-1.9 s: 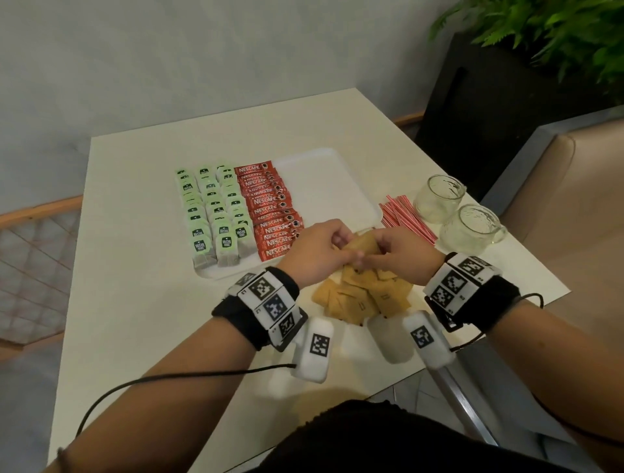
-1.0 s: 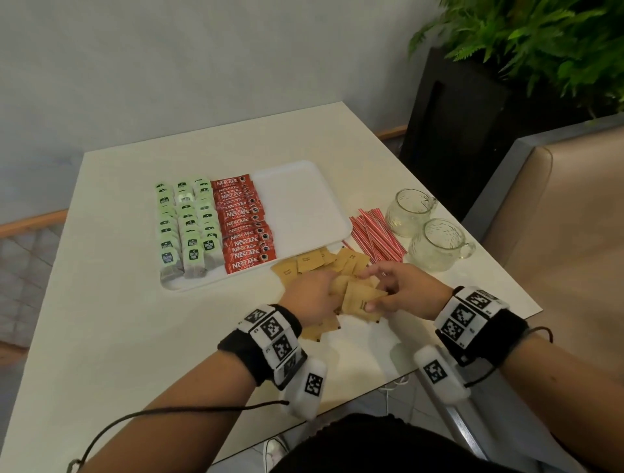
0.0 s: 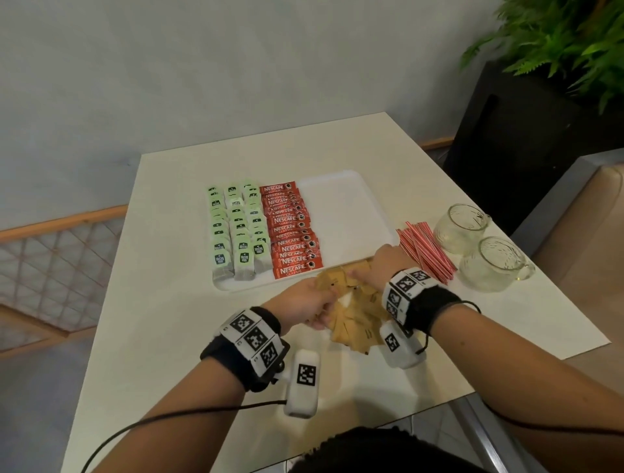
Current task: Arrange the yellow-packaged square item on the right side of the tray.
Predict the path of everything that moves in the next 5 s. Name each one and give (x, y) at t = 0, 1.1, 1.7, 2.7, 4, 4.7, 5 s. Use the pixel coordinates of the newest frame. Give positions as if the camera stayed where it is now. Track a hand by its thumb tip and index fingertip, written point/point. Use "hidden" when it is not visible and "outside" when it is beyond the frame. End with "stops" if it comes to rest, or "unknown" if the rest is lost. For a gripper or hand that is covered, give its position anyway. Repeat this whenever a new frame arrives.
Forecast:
yellow-brown sugar packet: hidden (333, 243) (327, 208) (308, 191) (302, 177) stops
yellow-brown sugar packet: hidden hidden hidden (277, 190) (332, 192) (322, 184) (323, 183)
yellow-brown sugar packet: hidden hidden hidden hidden (281, 194) (284, 194) (309, 201)
yellow-brown sugar packet: hidden hidden hidden hidden (278, 213) (276, 217) (290, 203)
left hand: (336, 297)/(339, 300) (319, 224)/(339, 228) (322, 215)/(318, 207) (267, 181)/(265, 183) (277, 193)/(289, 190) (274, 193)/(283, 193) (310, 208)/(308, 202)
right hand: (346, 270)/(378, 267) (343, 249)/(344, 231) (340, 216)/(340, 207) (311, 191)/(324, 195) (338, 189)/(343, 196) (326, 176)/(330, 181) (305, 183)/(305, 183)

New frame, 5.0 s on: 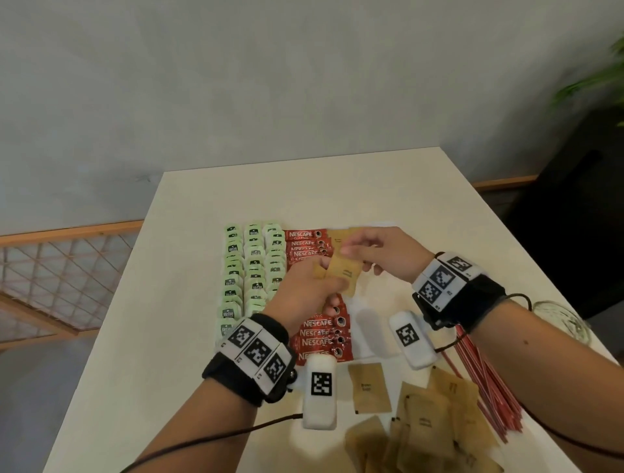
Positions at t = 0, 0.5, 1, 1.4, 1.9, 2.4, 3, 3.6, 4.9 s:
yellow-brown sugar packet: (344, 271) (354, 282) (364, 255) (346, 249) stops
yellow-brown sugar packet: (320, 272) (322, 264) (306, 282) (292, 282) (324, 275) (361, 262) (372, 244) (369, 243) (374, 270)
left hand: (345, 284)/(342, 273) (342, 273)/(340, 257) (310, 264)/(328, 261) (294, 254)/(311, 251) (323, 238)/(343, 231) (356, 269)/(355, 259) (345, 248)/(347, 226) (347, 250)/(345, 233) outside/(369, 437)
right hand: (342, 250)/(342, 249) (362, 288)/(365, 291) (371, 264)/(375, 265) (354, 251)/(363, 258) (342, 258)/(345, 266) (364, 260)/(363, 263) (372, 240)/(382, 241) (366, 235)/(382, 229) (415, 431)/(421, 390)

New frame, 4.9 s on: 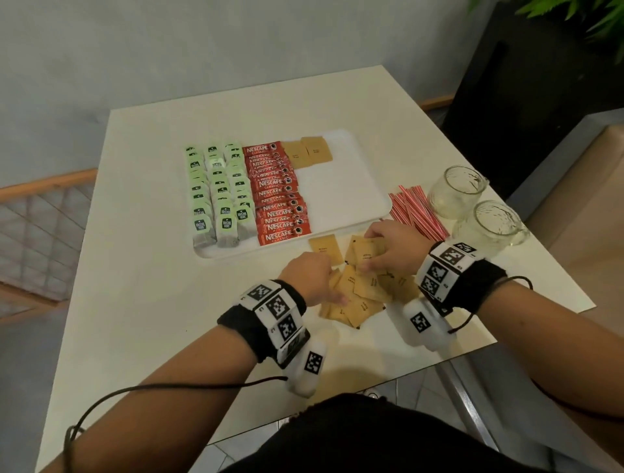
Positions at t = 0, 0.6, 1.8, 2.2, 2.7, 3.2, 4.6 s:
yellow-brown sugar packet: hidden hidden (339, 220) (338, 213) (350, 194) (340, 199) (308, 163)
left hand: (349, 302)/(327, 281) (322, 253)/(320, 239) (353, 235)/(354, 227) (351, 243)/(347, 234) (331, 224)/(338, 228) (362, 220)/(364, 218) (261, 161)/(262, 161)
right hand: (360, 269)/(365, 244) (360, 254)/(360, 246) (351, 209)/(347, 216) (355, 200)/(351, 211) (366, 195)/(365, 203) (357, 198)/(354, 203) (316, 168)/(321, 171)

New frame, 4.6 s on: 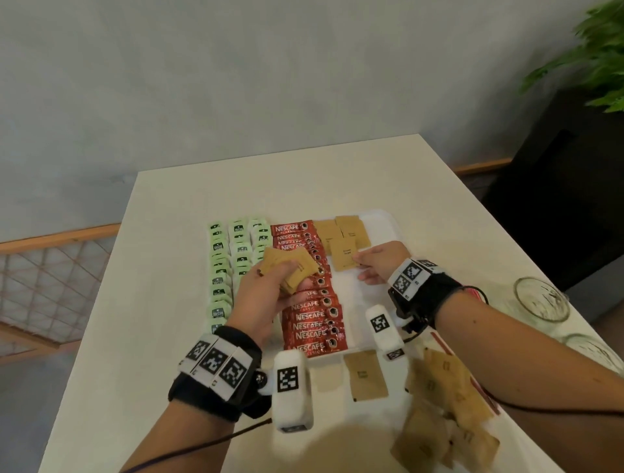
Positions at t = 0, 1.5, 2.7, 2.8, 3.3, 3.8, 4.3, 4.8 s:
yellow-brown sugar packet: (300, 265) (352, 273) (361, 248) stops
yellow-brown sugar packet: hidden hidden (303, 274) (307, 274) (346, 285) (354, 283) (367, 293) (344, 281)
yellow-brown sugar packet: hidden hidden hidden hidden hidden hidden (331, 279) (320, 272)
left hand: (295, 261)/(295, 258) (350, 284)/(343, 270) (307, 268)/(311, 263) (306, 272)/(315, 263) (348, 288)/(343, 271) (330, 277)/(339, 272) (340, 281)/(339, 265) (339, 278)/(334, 264)
right hand: (353, 258)/(358, 261) (365, 273)/(368, 280) (366, 244)/(376, 248) (368, 246)/(379, 248) (360, 267)/(362, 279) (359, 284)/(364, 292) (372, 294)/(363, 285) (353, 289)/(357, 294)

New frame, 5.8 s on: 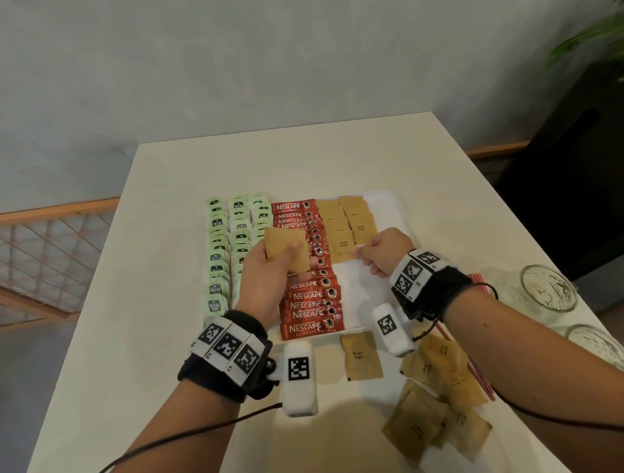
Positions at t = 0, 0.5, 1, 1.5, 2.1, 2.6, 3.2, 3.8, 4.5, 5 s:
yellow-brown sugar packet: (288, 249) (331, 266) (355, 258) (373, 246) (368, 240) stops
yellow-brown sugar packet: hidden hidden (316, 288) (309, 269) (301, 254) (320, 259) (339, 276) (352, 256) (347, 261) (347, 261)
left hand: (296, 239)/(294, 234) (341, 276)/(340, 250) (327, 272)/(323, 261) (307, 257)/(317, 251) (297, 237)/(306, 232) (309, 241)/(315, 246) (338, 262)/(338, 251) (292, 245)/(301, 233) (327, 280)/(332, 278) (386, 351)/(343, 355)
right hand: (352, 248)/(363, 257) (341, 251)/(342, 259) (365, 248)/(365, 253) (385, 254)/(385, 259) (379, 239)/(385, 247) (368, 231)/(375, 235) (347, 276)/(352, 279) (364, 257)/(367, 261) (374, 270)/(389, 275) (430, 370)/(433, 358)

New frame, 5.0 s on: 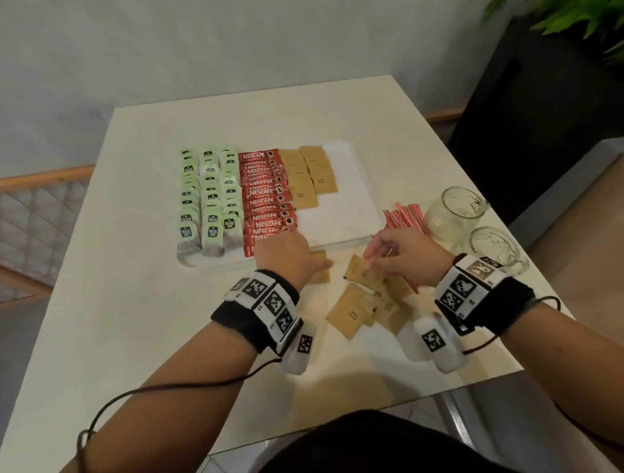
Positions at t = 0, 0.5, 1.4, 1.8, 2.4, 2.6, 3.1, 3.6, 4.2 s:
yellow-brown sugar packet: (319, 268) (321, 271) (318, 253) (326, 275) (324, 259) (335, 281) (317, 263) (307, 243) (293, 195)
yellow-brown sugar packet: (349, 313) (350, 311) (328, 265) (330, 268) hidden hidden hidden hidden hidden
yellow-brown sugar packet: hidden hidden hidden hidden (355, 260) (355, 258) (357, 255) (346, 262) (322, 189)
left hand: (330, 258)/(294, 260) (320, 282)/(306, 269) (321, 253)/(321, 251) (347, 293)/(345, 296) (339, 291)/(337, 267) (352, 316)/(347, 296) (318, 288)/(328, 279) (326, 259)/(321, 259) (317, 197)/(315, 193)
right hand: (363, 267)/(366, 258) (354, 328)/(342, 298) (330, 271)/(327, 232) (329, 277)/(334, 261) (356, 312)/(357, 291) (351, 293)/(344, 281) (356, 270)/(366, 241) (354, 271)/(365, 265) (325, 197)/(332, 203)

